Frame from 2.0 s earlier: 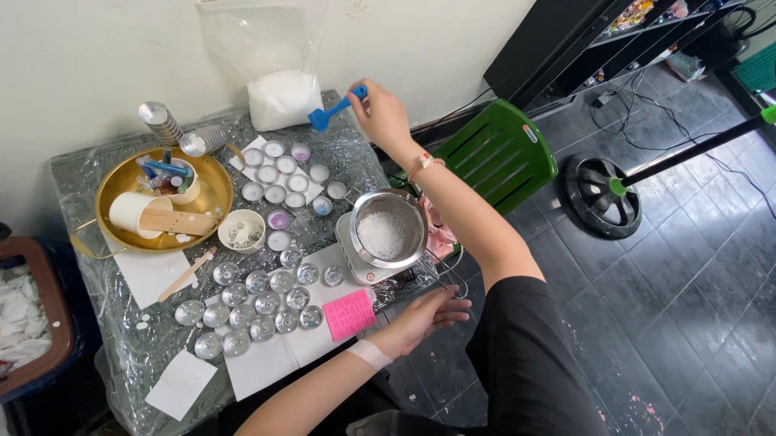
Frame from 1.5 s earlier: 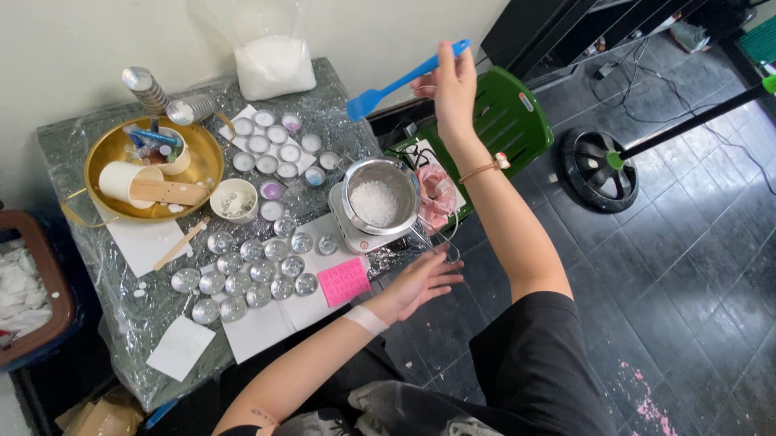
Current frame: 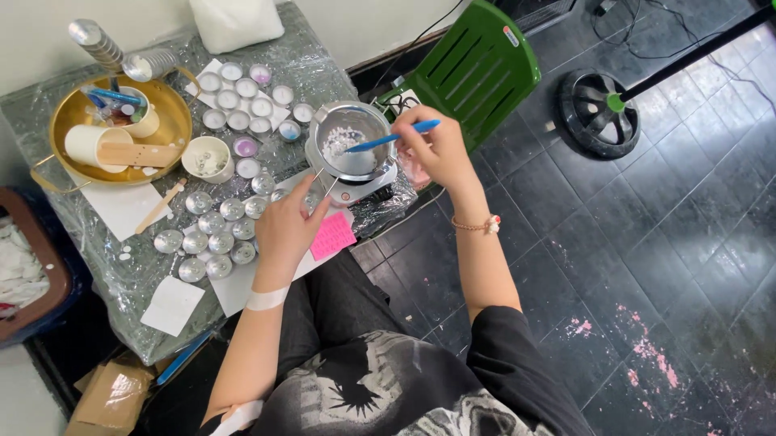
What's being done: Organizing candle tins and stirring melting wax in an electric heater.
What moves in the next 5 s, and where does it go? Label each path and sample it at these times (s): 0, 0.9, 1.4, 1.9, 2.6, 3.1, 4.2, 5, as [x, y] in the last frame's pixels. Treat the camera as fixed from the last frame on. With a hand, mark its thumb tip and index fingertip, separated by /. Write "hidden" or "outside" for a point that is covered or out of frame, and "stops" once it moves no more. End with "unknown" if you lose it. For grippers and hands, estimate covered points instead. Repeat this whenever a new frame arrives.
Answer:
blue silicone spatula: [392, 137] [383, 157] [385, 116] [373, 105] [381, 132] [379, 120] [376, 122] [382, 146]
right hand: [401, 127]/[399, 129] [384, 155]/[387, 156] [386, 77]/[390, 96] [364, 74]/[373, 89] [396, 111]/[394, 125] [395, 93]/[391, 109] [387, 93]/[388, 108] [381, 143]/[382, 143]

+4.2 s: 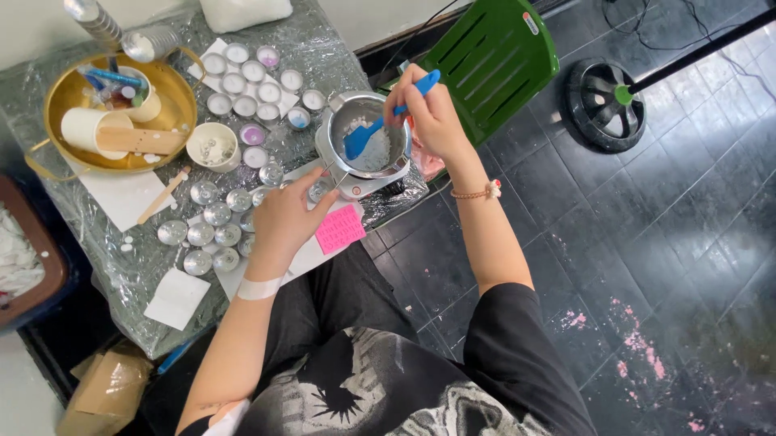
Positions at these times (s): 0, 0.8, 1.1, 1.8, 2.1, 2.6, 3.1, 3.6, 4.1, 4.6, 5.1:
blue silicone spatula: [390, 115] [395, 141] [399, 119] [395, 122] [383, 133] [395, 116] [398, 116] [401, 112] [386, 126] [397, 119] [396, 124]
right hand: [404, 85]/[403, 101] [394, 138]/[395, 138] [409, 106]/[407, 109] [409, 103]/[406, 110] [388, 119]/[391, 130] [408, 99]/[403, 110] [399, 104]/[400, 105] [406, 98]/[405, 102] [399, 119]/[392, 128] [419, 108]/[409, 113] [397, 122]/[399, 119]

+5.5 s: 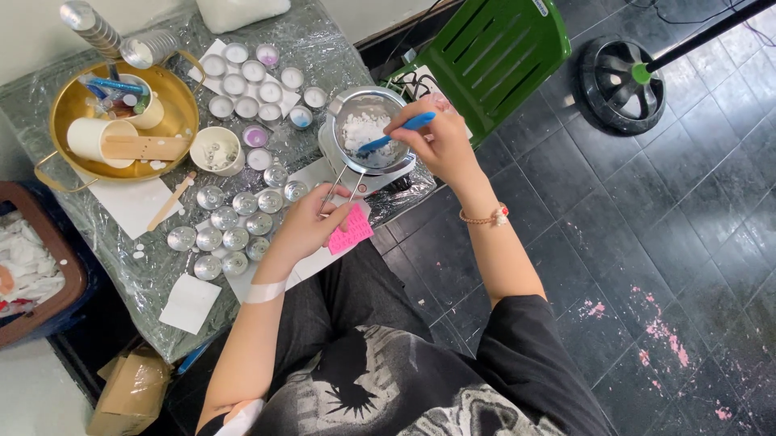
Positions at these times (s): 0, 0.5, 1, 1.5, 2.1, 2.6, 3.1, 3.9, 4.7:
blue silicone spatula: [395, 134] [408, 134] [406, 129] [399, 110] [415, 120] [382, 109] [388, 127] [400, 109] [405, 89]
left hand: [349, 208]/[349, 200] [354, 202]/[338, 211] [354, 202]/[337, 211] [353, 198]/[333, 196] [349, 194]/[333, 173] stops
right hand: [392, 130]/[395, 124] [407, 121]/[410, 120] [411, 105]/[412, 111] [402, 95]/[402, 98] [420, 95]/[415, 111] [381, 85]/[384, 100] [384, 104]/[388, 121] [398, 79]/[400, 100] [407, 76]/[408, 78]

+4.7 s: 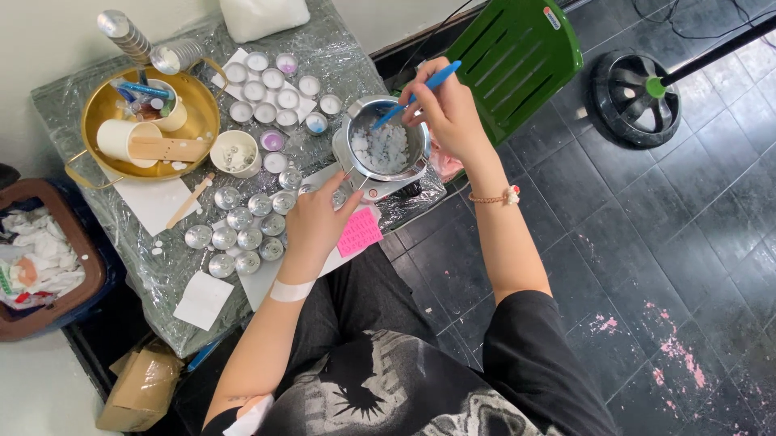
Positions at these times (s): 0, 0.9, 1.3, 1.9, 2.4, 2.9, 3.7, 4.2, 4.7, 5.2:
blue silicone spatula: [415, 96] [397, 123] [420, 95] [423, 126] [414, 105] [413, 140] [410, 104] [429, 136] [410, 109] [405, 122]
right hand: [417, 83]/[418, 85] [391, 90]/[397, 117] [416, 65]/[418, 91] [431, 97]/[426, 109] [405, 89]/[405, 95] [401, 118]/[407, 141] [400, 105]/[403, 103] [414, 111]/[427, 137] [403, 72]/[408, 106] [395, 90]/[391, 113]

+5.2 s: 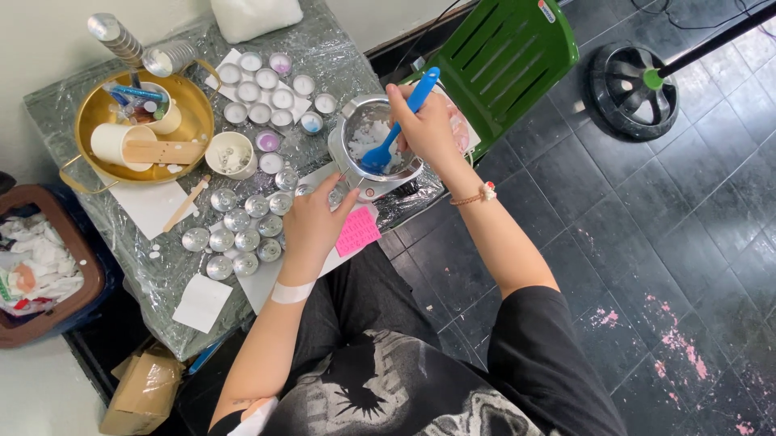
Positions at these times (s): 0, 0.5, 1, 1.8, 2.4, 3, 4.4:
blue silicone spatula: [401, 121] [395, 126] [409, 106] [417, 93] [401, 110] [384, 128] [400, 105]
right hand: [391, 89]/[387, 113] [376, 106]/[393, 127] [398, 76]/[404, 105] [411, 60]/[413, 93] [392, 79]/[397, 110] [369, 102]/[379, 128] [387, 76]/[405, 102]

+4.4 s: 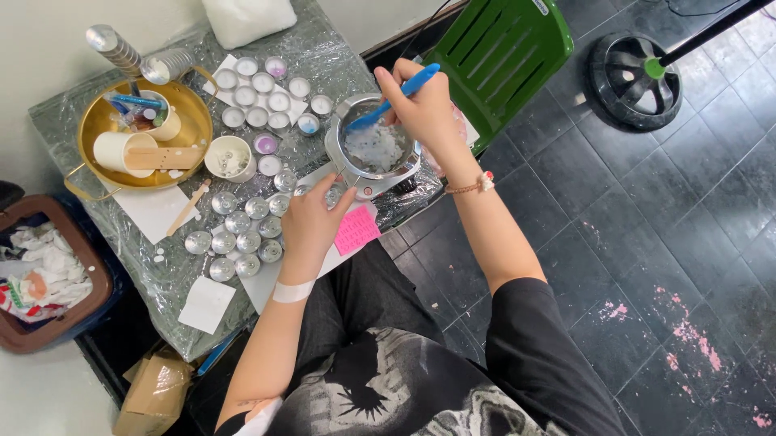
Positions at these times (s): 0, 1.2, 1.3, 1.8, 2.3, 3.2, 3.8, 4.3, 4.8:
blue silicone spatula: [393, 101] [398, 125] [409, 107] [410, 114] [397, 126] [385, 120] [385, 112] [378, 124] [406, 106]
right hand: [378, 73]/[397, 98] [382, 103]/[398, 119] [394, 82]/[403, 102] [395, 84]/[406, 105] [384, 103]/[393, 124] [380, 97]/[383, 107] [390, 88]/[388, 96] [376, 116]/[374, 123] [405, 89]/[403, 97]

